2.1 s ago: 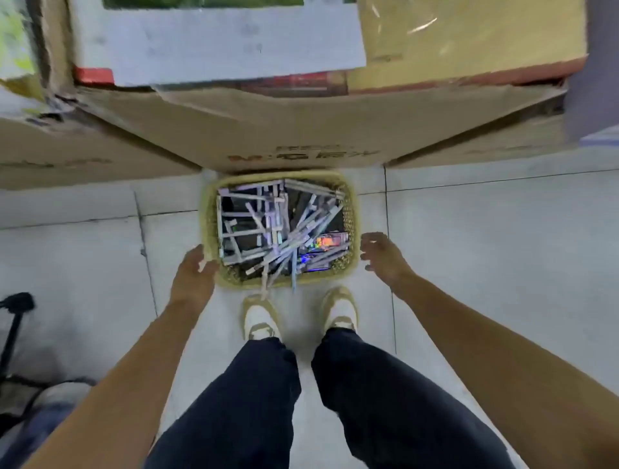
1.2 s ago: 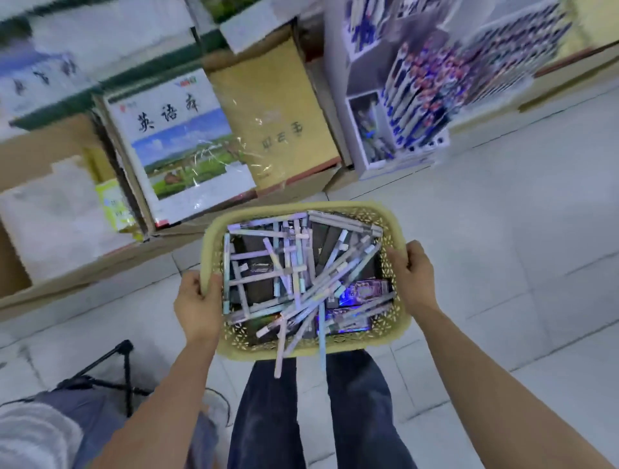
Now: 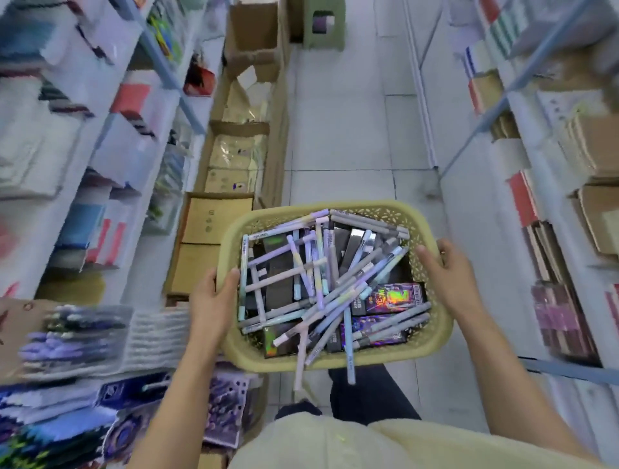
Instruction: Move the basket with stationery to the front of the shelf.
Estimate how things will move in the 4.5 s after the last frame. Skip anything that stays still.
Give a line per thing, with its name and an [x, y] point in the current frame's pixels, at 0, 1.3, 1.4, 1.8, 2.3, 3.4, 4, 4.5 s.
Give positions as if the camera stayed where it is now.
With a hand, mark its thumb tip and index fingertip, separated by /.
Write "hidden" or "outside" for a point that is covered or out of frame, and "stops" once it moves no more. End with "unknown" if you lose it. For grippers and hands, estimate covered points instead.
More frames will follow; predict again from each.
yellow plastic basket of stationery: [334, 285] outside outside outside outside outside outside outside
left hand: [237, 267]/[242, 272] outside outside outside outside outside outside outside
right hand: [416, 245]/[422, 257] outside outside outside outside outside outside outside

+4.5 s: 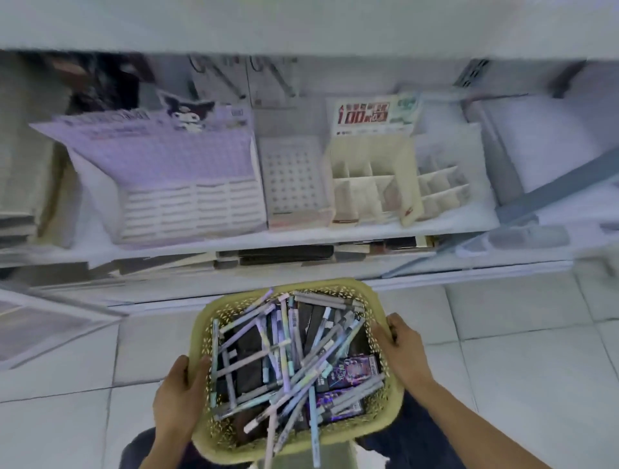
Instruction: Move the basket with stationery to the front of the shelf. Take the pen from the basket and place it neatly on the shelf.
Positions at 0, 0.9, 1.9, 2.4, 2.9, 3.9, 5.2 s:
yellow plastic basket of stationery: [295, 369] [291, 338] stops
grey pen with white tip: hidden hidden hidden [284, 330] [266, 345] [245, 338] [225, 415]
left hand: [202, 356]/[193, 382] [240, 338]/[237, 334] [272, 328]/[272, 329] [294, 334]/[293, 341] [272, 339]/[271, 346] [258, 331]/[260, 342] [250, 385]/[246, 403]
right hand: [372, 322]/[383, 337] [340, 325]/[342, 326] [318, 316]/[318, 308] [288, 347]/[291, 352] [302, 345]/[304, 331] [277, 343]/[276, 352] [306, 381]/[305, 386]

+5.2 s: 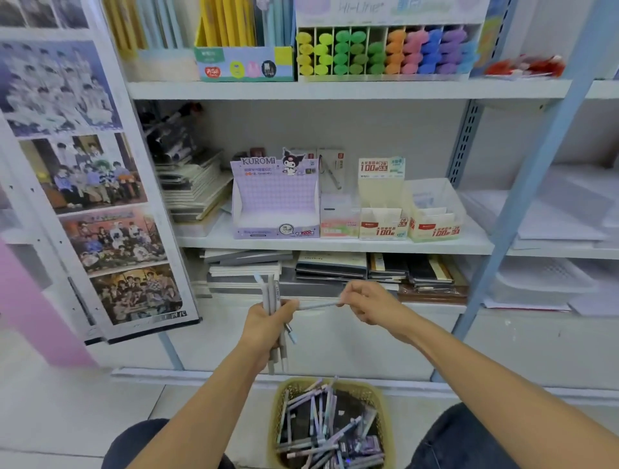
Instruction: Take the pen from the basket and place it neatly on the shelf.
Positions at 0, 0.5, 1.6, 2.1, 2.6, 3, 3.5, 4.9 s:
grey pen with white tip: [319, 307] [329, 203] [328, 181] stops
grey pen with white tip: hidden hidden hidden hidden [310, 199] [327, 174] [346, 176] [330, 189]
light blue pen: [279, 314] [264, 258] [292, 209] [290, 209] [303, 205] [314, 202] [302, 214] hidden
grey pen with white tip: [273, 321] [252, 258] [281, 214] [281, 213] [296, 211] [301, 208] [293, 198] [287, 208]
left hand: [296, 298]/[290, 314] [270, 244]/[270, 251] [298, 199]/[299, 200] [303, 198]/[299, 203] [324, 199]/[315, 207] [323, 194]/[330, 195] [305, 187]/[306, 204] [301, 187]/[312, 193]
right hand: [338, 294]/[337, 303] [340, 178]/[332, 184] [330, 169]/[328, 170] [327, 171]/[329, 165] [312, 178]/[314, 187] [333, 159]/[328, 164] [356, 157]/[357, 152] [332, 171]/[330, 165]

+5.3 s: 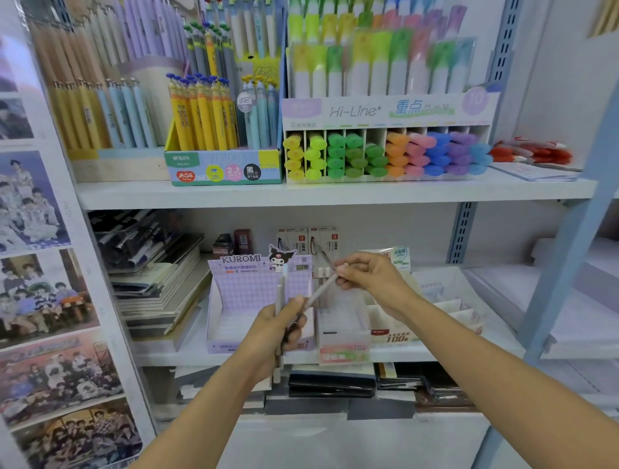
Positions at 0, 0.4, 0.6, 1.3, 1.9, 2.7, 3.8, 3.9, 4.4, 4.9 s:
grey pen with white tip: [317, 294] [317, 318] [336, 333] [347, 280] [334, 285] stops
light blue pen: hidden hidden hidden hidden hidden [307, 286] [356, 279] [355, 278] [344, 283] [342, 288]
grey pen with white tip: [279, 327] [271, 310] [288, 299] [291, 326] [285, 322] [267, 319] [300, 323] stops
left hand: [305, 295]/[313, 306] [306, 294]/[307, 294] [328, 305]/[308, 294] [309, 302]/[324, 311] [305, 303]/[317, 308] [296, 294]/[299, 301] [308, 296]/[320, 307] [309, 293]/[323, 304] [309, 303]/[324, 305] [310, 305]/[324, 303]
right hand: [338, 273]/[333, 266] [336, 340]/[336, 336] [337, 287]/[327, 289] [357, 262]/[354, 261] [336, 267]/[336, 266] [344, 281]/[341, 284] [366, 258]/[363, 255] [366, 260]/[363, 257] [350, 268]/[346, 259] [343, 266]/[342, 256]

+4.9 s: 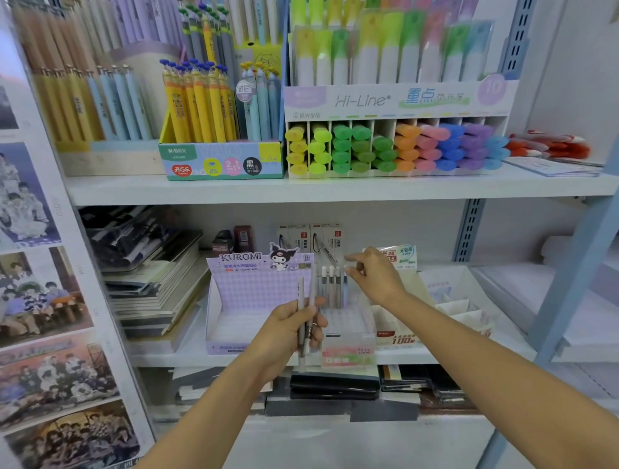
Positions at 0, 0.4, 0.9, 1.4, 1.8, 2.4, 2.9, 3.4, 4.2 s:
grey pen with white tip: [311, 305] [339, 297] [348, 337] [364, 272] [357, 283] [356, 283] [359, 287] [362, 291] [362, 291]
grey pen with white tip: [301, 324] [298, 323] [290, 300] [298, 315] [299, 301] [304, 305] [312, 312] [324, 293] [354, 274]
left hand: [313, 307]/[327, 304] [328, 311]/[331, 312] [321, 294]/[321, 293] [300, 293]/[317, 294] [304, 298]/[311, 303] [305, 302]/[313, 296] [312, 308]/[315, 307] [311, 296]/[314, 288] [328, 348]/[334, 311]
right hand: [347, 264]/[346, 254] [349, 274]/[343, 272] [344, 297]/[335, 293] [372, 243]/[370, 241] [361, 265]/[359, 264] [357, 268]/[355, 260] [339, 262]/[336, 248] [350, 305]/[353, 302] [363, 257]/[361, 255]

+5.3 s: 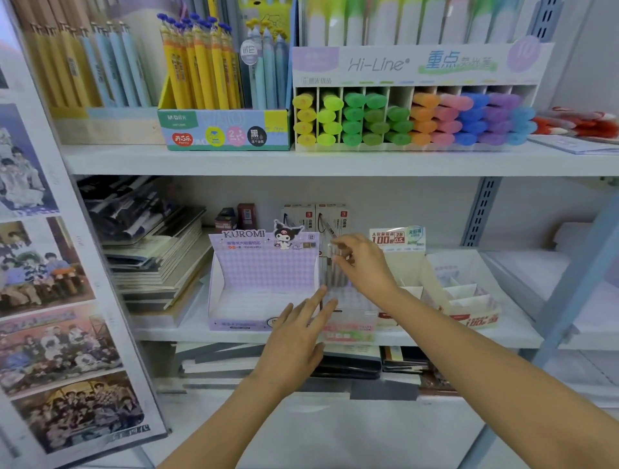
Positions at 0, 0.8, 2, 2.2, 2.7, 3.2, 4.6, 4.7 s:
left hand: [322, 339]/[337, 295] outside outside outside outside outside outside [337, 464]/outside
right hand: [336, 255]/[332, 242] outside outside outside outside outside [336, 461]/[334, 457] [341, 442]/[341, 436]

